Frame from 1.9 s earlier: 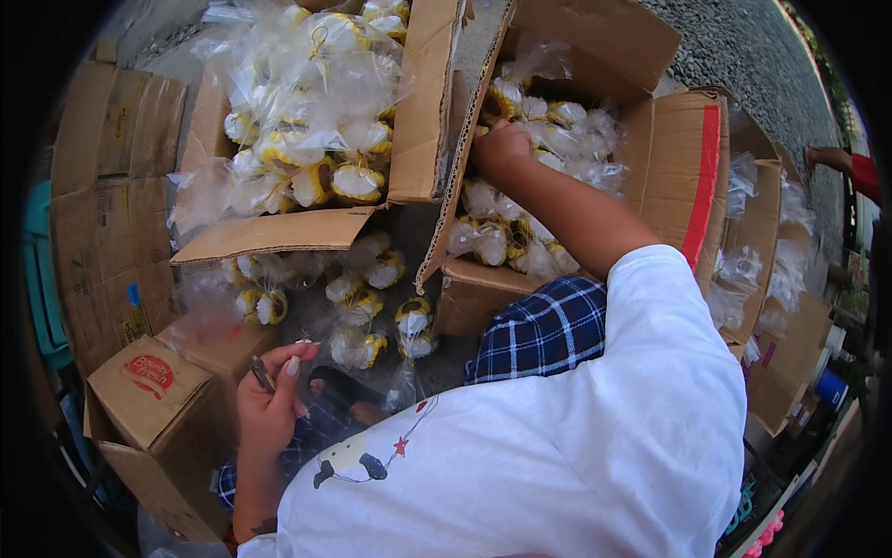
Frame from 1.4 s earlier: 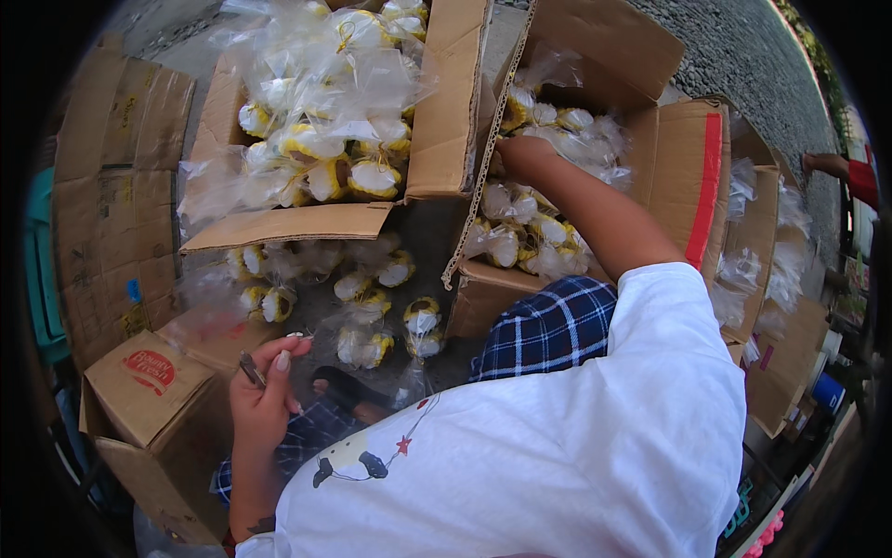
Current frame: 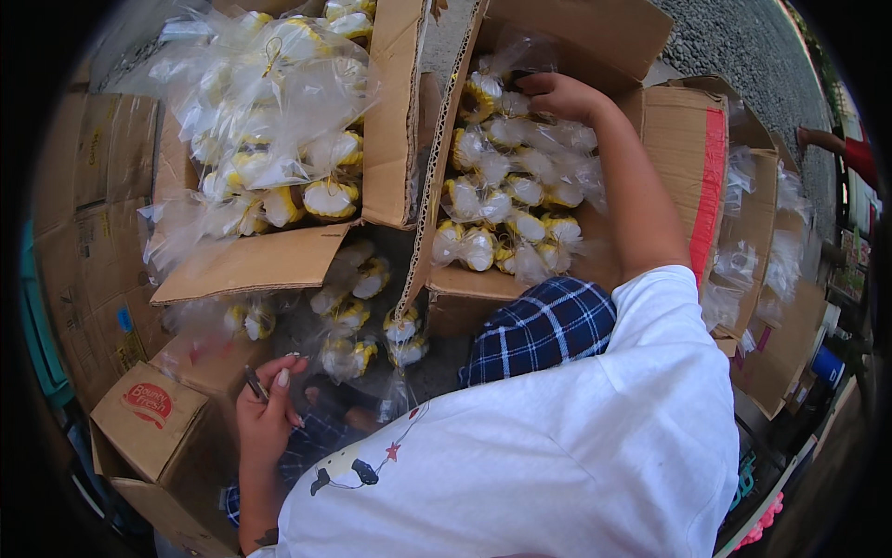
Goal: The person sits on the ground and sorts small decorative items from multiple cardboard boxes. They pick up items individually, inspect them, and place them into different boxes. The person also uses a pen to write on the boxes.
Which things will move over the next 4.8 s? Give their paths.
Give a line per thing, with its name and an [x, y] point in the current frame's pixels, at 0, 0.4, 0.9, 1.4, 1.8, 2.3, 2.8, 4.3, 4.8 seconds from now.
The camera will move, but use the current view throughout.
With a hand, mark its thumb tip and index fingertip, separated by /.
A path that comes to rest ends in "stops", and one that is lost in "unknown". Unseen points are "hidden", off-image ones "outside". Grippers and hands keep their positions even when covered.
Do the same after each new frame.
black and silver pen: [256, 384] [257, 380] [257, 389] [269, 391] [269, 378] [277, 366] [275, 370] [280, 367] [294, 343]
cardboard box with red tape: [537, 181] [537, 181] [537, 181] [537, 181] [539, 197] [534, 210] stops
left hand: [282, 374]/[292, 362] [280, 369]/[291, 355] [284, 383]/[293, 369] [293, 381]/[302, 367] [292, 371]/[301, 356] [297, 360]/[303, 346] [297, 366]/[302, 350] [300, 362]/[305, 345] [301, 350]/[301, 332]
right hand: [525, 117]/[519, 88] [489, 129]/[511, 94] [485, 109]/[524, 66] [469, 126]/[493, 74] [576, 82]/[580, 70] [481, 140]/[480, 110] [547, 107]/[553, 92] [473, 259]/[470, 186] [542, 253]/[553, 229]

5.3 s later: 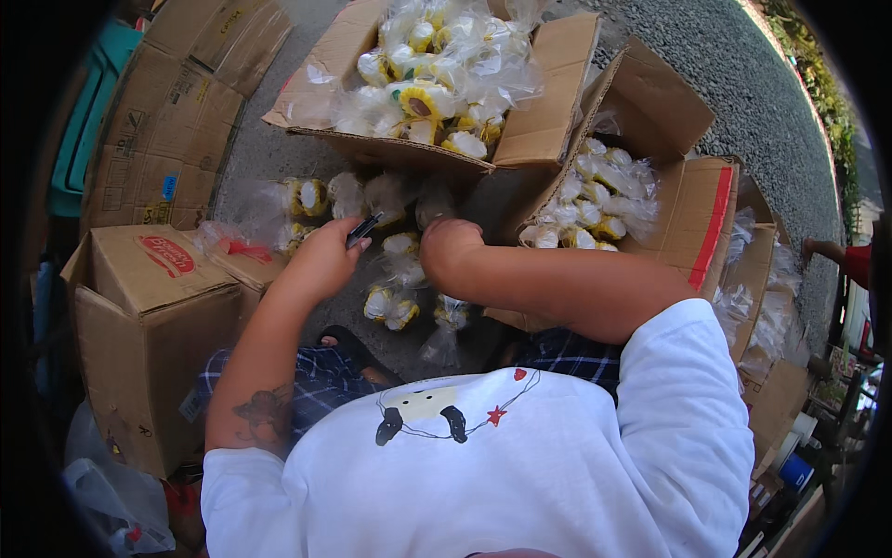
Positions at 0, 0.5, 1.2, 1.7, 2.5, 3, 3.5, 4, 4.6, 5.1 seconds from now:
black and silver pen: [362, 230] [381, 266] [391, 257] [342, 199] [601, 33] [599, 63] [588, 95] [254, 195] [248, 206] [246, 203]
bag of sunflower ornaments: [436, 206] [420, 199] [648, 159] [623, 137] [621, 141] [631, 140] [615, 135] stops
bag of sunflower ornaments: [401, 258] [406, 259] [407, 265] [522, 282] [609, 96] [594, 119] [593, 134] hidden hidden hidden
bunch of bagged sunflower ornaments: [365, 195] [365, 195] [365, 195] hidden hidden hidden hidden [356, 203] [337, 209] [333, 241]
left hand: [362, 242]/[359, 226] [386, 283]/[390, 261] [394, 265]/[391, 258] [479, 239]/[474, 233] [617, 48]/[609, 49] [625, 72]/[611, 65] [620, 103]/[616, 100] [259, 213]/[258, 191] [248, 221]/[243, 202] [245, 218]/[241, 196]
right hand: [448, 250]/[442, 224] [431, 225]/[425, 214] [692, 100]/[698, 109] [652, 116]/[656, 115] [649, 117]/[657, 111] [656, 113]/[660, 108] [659, 147]/[655, 125] [377, 229]/[389, 204] [342, 212]/[334, 185] [319, 222]/[324, 221]

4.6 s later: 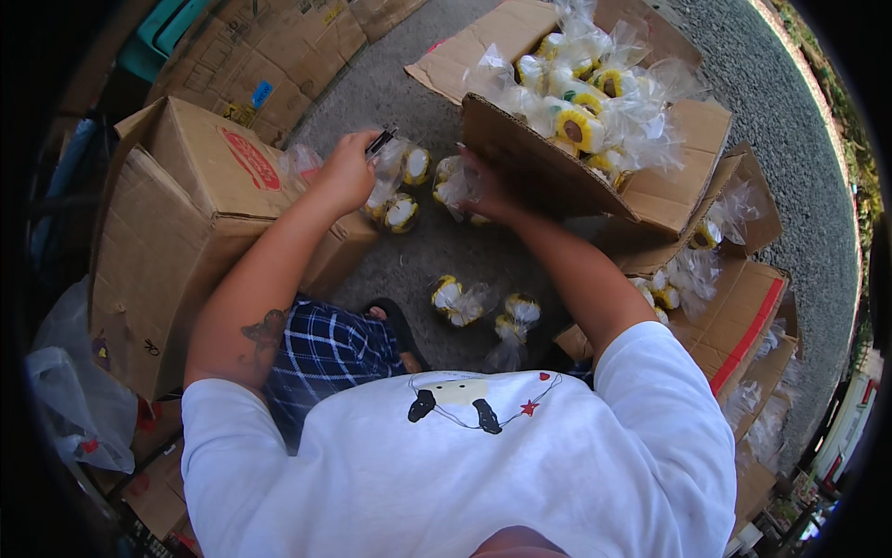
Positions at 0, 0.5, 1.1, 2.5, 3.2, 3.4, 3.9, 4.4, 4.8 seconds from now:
black and silver pen: [379, 141] [370, 136] [350, 110] [381, 120] [385, 122] [396, 128] [587, 166] [726, 229] [694, 218]
bunch of bagged sunflower ornaments: [460, 186] [496, 225] [765, 297] [713, 258] stops
bag of sunflower ornaments: [407, 163] [407, 163] [407, 163] [407, 163] [420, 161] [422, 167] [736, 338] [667, 281] [656, 246]
bag of sunflower ornaments: [393, 209] [393, 209] [393, 209] [393, 209] [394, 214] [416, 225] [804, 377] [695, 294] [670, 269]
left hand: [374, 157]/[373, 134] [363, 151]/[366, 127] [348, 123]/[345, 104] [387, 130]/[374, 116] [391, 137]/[380, 130] [411, 142]/[406, 135] unknown
right hand: [467, 191]/[469, 161] [499, 202]/[496, 202] [808, 289]/[803, 288] [832, 260]/[845, 264] [412, 214]/[403, 201] [430, 216]/[422, 210] unknown

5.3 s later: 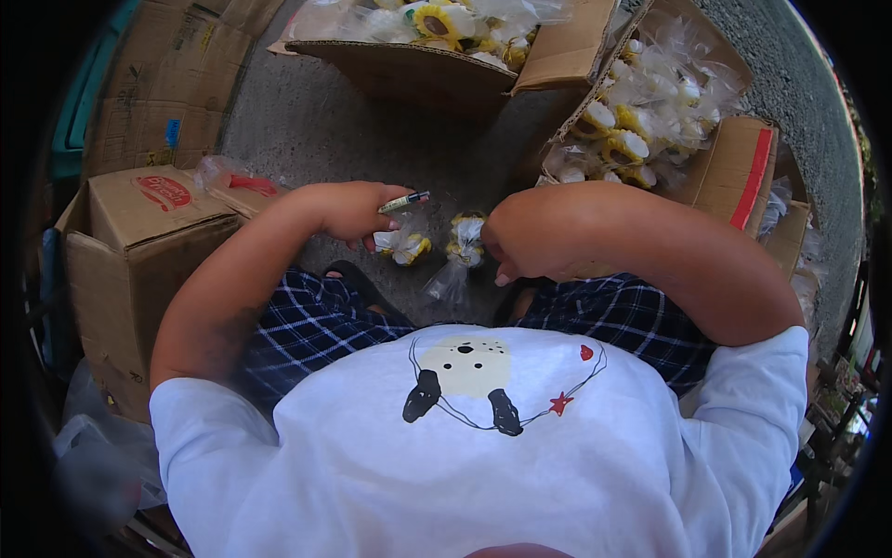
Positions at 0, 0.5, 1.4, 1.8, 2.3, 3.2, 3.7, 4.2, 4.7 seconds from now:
black and silver pen: [401, 202] [410, 222] [617, 121] [644, 125] [641, 131] [651, 206] [697, 306] [727, 331] [719, 298]
bag of sunflower ornaments: [401, 243] [411, 241] [664, 226] [667, 183] [649, 177] [610, 177] stops
bag of sunflower ornaments: [467, 241] [457, 251] [678, 188] [686, 184] [655, 185] [674, 193] stops
left hand: [394, 227]/[417, 205] [405, 244]/[422, 212] [641, 173]/[630, 174] [657, 150]/[646, 148] [659, 150]/[648, 153] [684, 210]/[683, 193] [509, 226]/[513, 210] [514, 221]/[505, 204] [535, 230]/[536, 204]
right hand: [516, 270]/[519, 251] [507, 259]/[484, 259] [709, 195]/[695, 185] [718, 196]/[699, 183] [684, 199]/[668, 186] [628, 243]/[626, 226] [696, 298]/[715, 272] [736, 323]/[753, 301] [756, 308]/[737, 274]

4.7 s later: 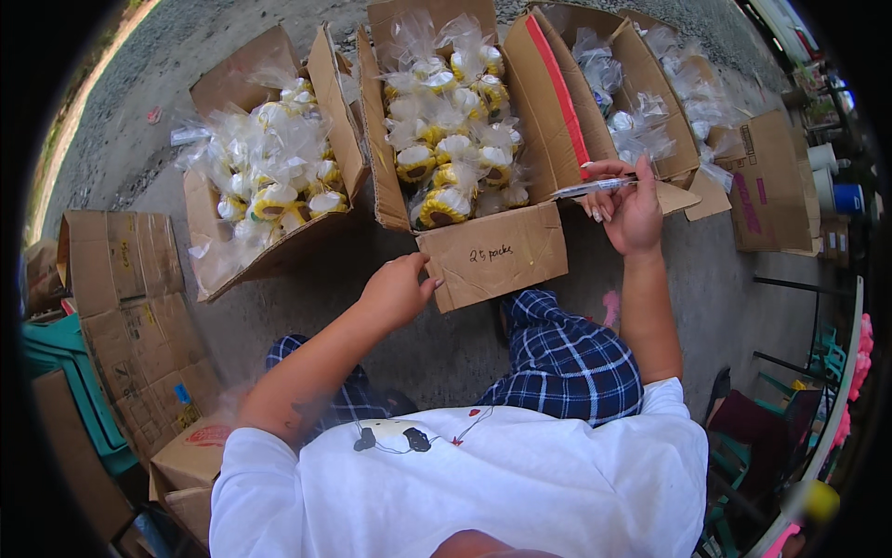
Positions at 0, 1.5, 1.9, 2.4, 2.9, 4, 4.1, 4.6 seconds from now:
black and silver pen: [596, 186] [614, 151] [606, 188] [599, 183] [591, 147] [553, 260] [558, 276] [504, 285]
cardboard box with red tape: [460, 139] [460, 139] [459, 147] [459, 147] [466, 149] [438, 222] [440, 243] [417, 283]
plain cardboard box heaped with bagged ornaments: [272, 165] [272, 165] [272, 165] [275, 187] [252, 188] [220, 186] stops
left hand: [437, 277]/[424, 258] [389, 291]/[355, 249] [421, 228]/[385, 179] [375, 230]/[370, 219] [274, 294]/[277, 269] [377, 330]/[361, 334] [412, 374]/[392, 375] [471, 435]/[464, 429]
right hand: [634, 155]/[591, 152] [602, 135]/[588, 122] [590, 170]/[600, 150] [583, 171]/[594, 152] [570, 138]/[585, 124] [542, 267]/[552, 264] [552, 289]/[555, 285] [519, 295]/[515, 290]

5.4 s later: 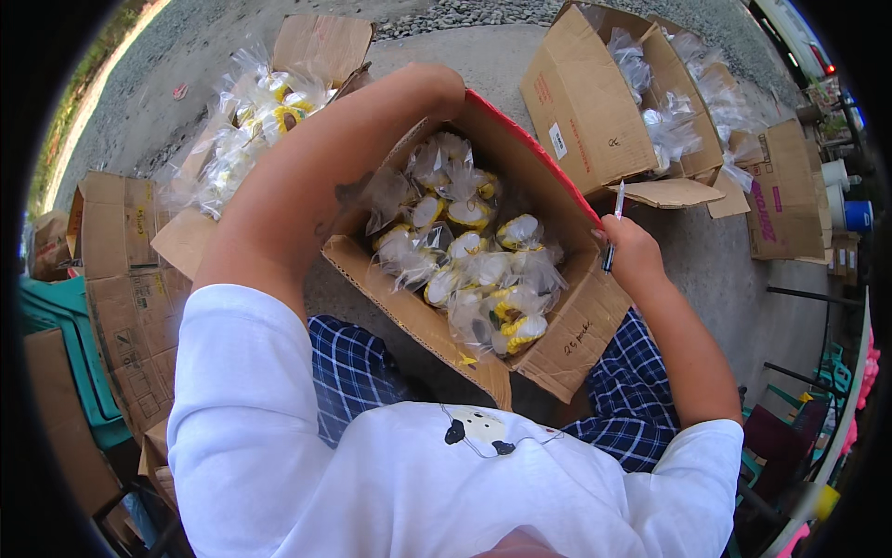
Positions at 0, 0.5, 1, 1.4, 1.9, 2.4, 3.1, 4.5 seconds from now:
black and silver pen: [613, 230] [530, 157] [445, 82] [493, 78] [513, 115] [538, 167] [510, 193] [636, 200]
cardboard box with red tape: [467, 251] [417, 254] [388, 251] [398, 247] [451, 115] [456, 87] [451, 102] [448, 87]
left hand: [439, 113]/[430, 105] [308, 191]/[296, 200] [257, 284]/[268, 276] [379, 313]/[387, 314] [487, 206]/[489, 200] [420, 183]/[434, 181] [431, 205]/[437, 202] [231, 210]/[253, 188]
right hand: [603, 234]/[611, 233] [524, 165]/[527, 162] [428, 107]/[436, 81] [475, 92]/[488, 78] outside [515, 149]/[510, 146] [481, 187]/[492, 188] [603, 203]/[602, 197]

